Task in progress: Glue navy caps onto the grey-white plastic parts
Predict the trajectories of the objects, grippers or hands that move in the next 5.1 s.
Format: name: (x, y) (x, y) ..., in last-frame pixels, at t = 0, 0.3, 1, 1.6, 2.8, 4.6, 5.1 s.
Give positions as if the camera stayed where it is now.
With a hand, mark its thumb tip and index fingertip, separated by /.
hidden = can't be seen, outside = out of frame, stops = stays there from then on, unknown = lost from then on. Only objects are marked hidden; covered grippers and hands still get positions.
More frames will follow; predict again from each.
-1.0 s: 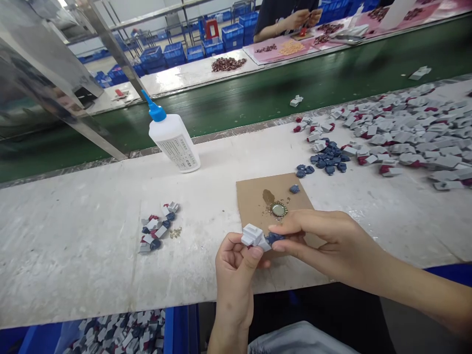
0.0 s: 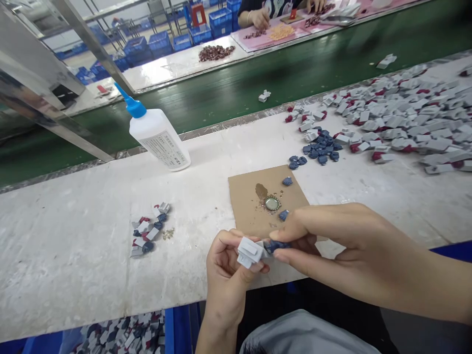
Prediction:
grey-white plastic part: (251, 252) (258, 252) (256, 238) (179, 219) stops
navy cap: (274, 246) (279, 254) (275, 240) (182, 228) stops
grey-white plastic part: (264, 95) (264, 95) (264, 95) (264, 95) (258, 243) (273, 296) (277, 288)
navy cap: hidden hidden hidden hidden hidden (272, 246) (279, 259)
left hand: (266, 256)/(248, 249) (265, 256)/(249, 251) (269, 244)/(263, 231) (197, 223)/(168, 198) (242, 229)/(232, 218) (271, 273)/(259, 260) (274, 276)/(267, 268)
right hand: (283, 251)/(281, 252) (279, 264)/(281, 260) (293, 143)/(262, 168) (329, 151)/(327, 141) unknown

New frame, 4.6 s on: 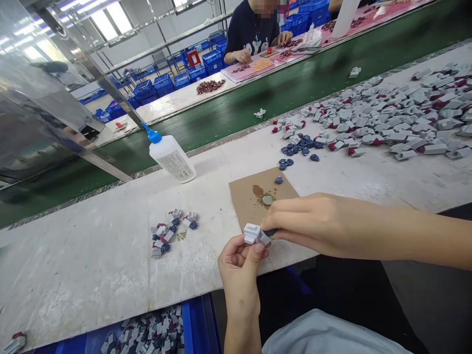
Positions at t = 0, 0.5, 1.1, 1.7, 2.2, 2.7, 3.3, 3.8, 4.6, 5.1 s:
grey-white plastic part: (255, 234) (262, 240) hidden hidden hidden (194, 221) (194, 221) (194, 221) hidden hidden
navy cap: (270, 232) (276, 241) hidden hidden hidden (199, 227) (199, 227) (199, 227) hidden hidden
grey-white plastic part: (260, 113) (260, 113) (260, 113) (237, 112) (255, 140) (226, 223) (234, 234) (252, 239) (208, 225) (205, 231)
navy cap: hidden hidden hidden (287, 156) (281, 166) (268, 197) (254, 218) (265, 230) (213, 230) (212, 235)
left hand: (263, 240)/(256, 236) (268, 246)/(264, 244) (213, 201)/(194, 183) (234, 122)/(230, 120) (237, 165)/(235, 165) (227, 226)/(223, 222) (248, 234)/(236, 222) (257, 243)/(252, 227) (215, 233)/(202, 215) (297, 127)/(288, 122)
right hand: (279, 230)/(268, 232) (280, 250)/(291, 251) (279, 165)/(280, 161) (292, 156)/(283, 154) (288, 165)/(275, 168) (274, 196)/(273, 200) (257, 219)/(253, 223) (265, 233)/(271, 242) (311, 153)/(312, 152) (331, 156)/(318, 156)

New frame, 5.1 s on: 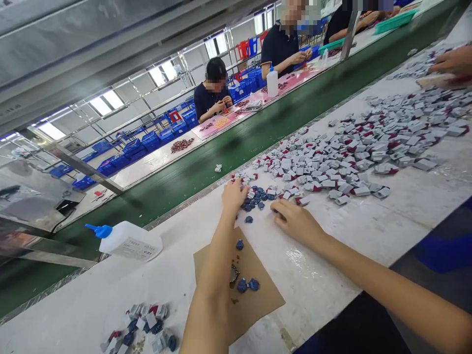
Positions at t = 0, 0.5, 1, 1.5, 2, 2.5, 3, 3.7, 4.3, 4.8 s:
grey-white plastic part: (237, 183) (233, 203) (205, 305) (190, 321) (196, 318) (189, 324) (193, 323) (215, 320) (213, 334) (185, 332)
navy cap: (274, 209) (276, 216) (271, 252) (260, 263) (246, 276) (233, 304) (238, 260) (228, 290) (230, 323) (204, 316)
grey-white plastic part: (218, 167) (218, 167) (218, 167) (218, 167) (218, 167) (218, 167) (218, 167) (218, 167) (218, 167) (174, 193)
left hand: (249, 184)/(242, 179) (238, 205)/(239, 201) (190, 318)/(197, 293) (168, 331)/(182, 307) (187, 331)/(187, 315) (176, 332)/(175, 325) (187, 333)/(187, 322) (208, 338)/(206, 328) outside/(201, 351) (184, 353)/(172, 324)
right hand: (281, 213)/(272, 212) (277, 219)/(269, 218) (265, 263)/(261, 259) (247, 269)/(251, 271) (231, 298)/(234, 302) (225, 316)/(219, 319) (225, 274)/(219, 269) (206, 311)/(206, 300) outside/(206, 349) (193, 340)/(192, 316)

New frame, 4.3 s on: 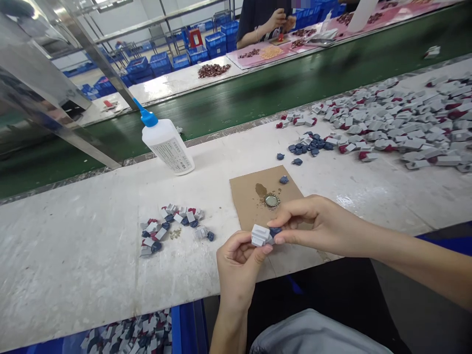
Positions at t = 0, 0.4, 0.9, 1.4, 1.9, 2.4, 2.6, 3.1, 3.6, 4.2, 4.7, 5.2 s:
grey-white plastic part: (261, 235) (219, 234) (206, 216) (206, 216) (206, 216) (206, 216) (206, 216) (206, 216) (206, 216) (206, 216) hidden hidden
navy cap: (275, 232) (243, 225) (215, 218) (215, 218) (215, 218) (215, 218) (215, 218) (215, 218) (215, 218) (215, 218) hidden hidden
grey-white plastic part: (179, 129) (157, 130) (140, 130) (128, 131) (208, 224) (228, 233) (227, 235) (248, 239) (256, 245) (255, 246) (209, 211) (200, 202)
navy cap: hidden hidden (301, 171) (294, 171) (304, 169) (285, 196) (273, 199) (271, 203) (272, 231) (267, 240) (215, 217) (192, 203)
left hand: (273, 245)/(266, 239) (224, 244)/(217, 222) unknown
right hand: (274, 242)/(271, 238) (248, 233)/(241, 219) unknown

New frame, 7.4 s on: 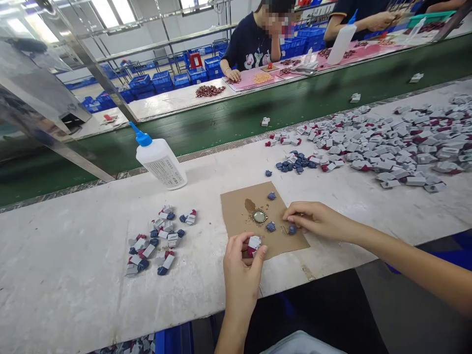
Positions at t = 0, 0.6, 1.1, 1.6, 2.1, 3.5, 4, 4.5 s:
grey-white plastic part: (254, 245) (269, 245) (281, 246) hidden hidden (247, 254) (234, 262) (233, 255)
navy cap: (292, 229) (296, 234) (293, 231) (300, 229) (310, 246) (287, 215) stops
navy cap: hidden hidden hidden hidden hidden (289, 194) (266, 216) (268, 212)
left hand: (262, 244)/(257, 237) (270, 252)/(279, 238) (278, 246)/(291, 235) (287, 241)/(289, 233) (293, 236)/(296, 244) (240, 251)/(243, 248) (227, 256)/(233, 244) (235, 262)/(231, 242)
right hand: (287, 221)/(284, 228) (296, 239)/(291, 234) (293, 233)/(295, 234) (298, 229)/(297, 220) (309, 244)/(305, 235) (288, 197)/(283, 193) (265, 218)/(262, 216) (269, 214)/(262, 209)

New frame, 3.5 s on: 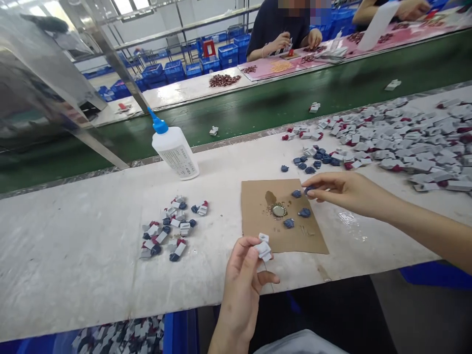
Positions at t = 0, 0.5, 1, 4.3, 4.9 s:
grey-white plastic part: (263, 248) (248, 255) (247, 248) hidden hidden
navy cap: (308, 190) (282, 211) (284, 207) hidden hidden
grey-white plastic part: (214, 130) (214, 130) (214, 130) (123, 161) (229, 239)
left hand: (255, 244)/(258, 242) (242, 248)/(247, 237) (249, 254)/(245, 235) (142, 150)/(141, 159) (237, 244)/(225, 230)
right hand: (307, 193)/(301, 188) (282, 213)/(278, 211) (285, 209)/(277, 204) (348, 159)/(350, 156) (310, 176)/(301, 174)

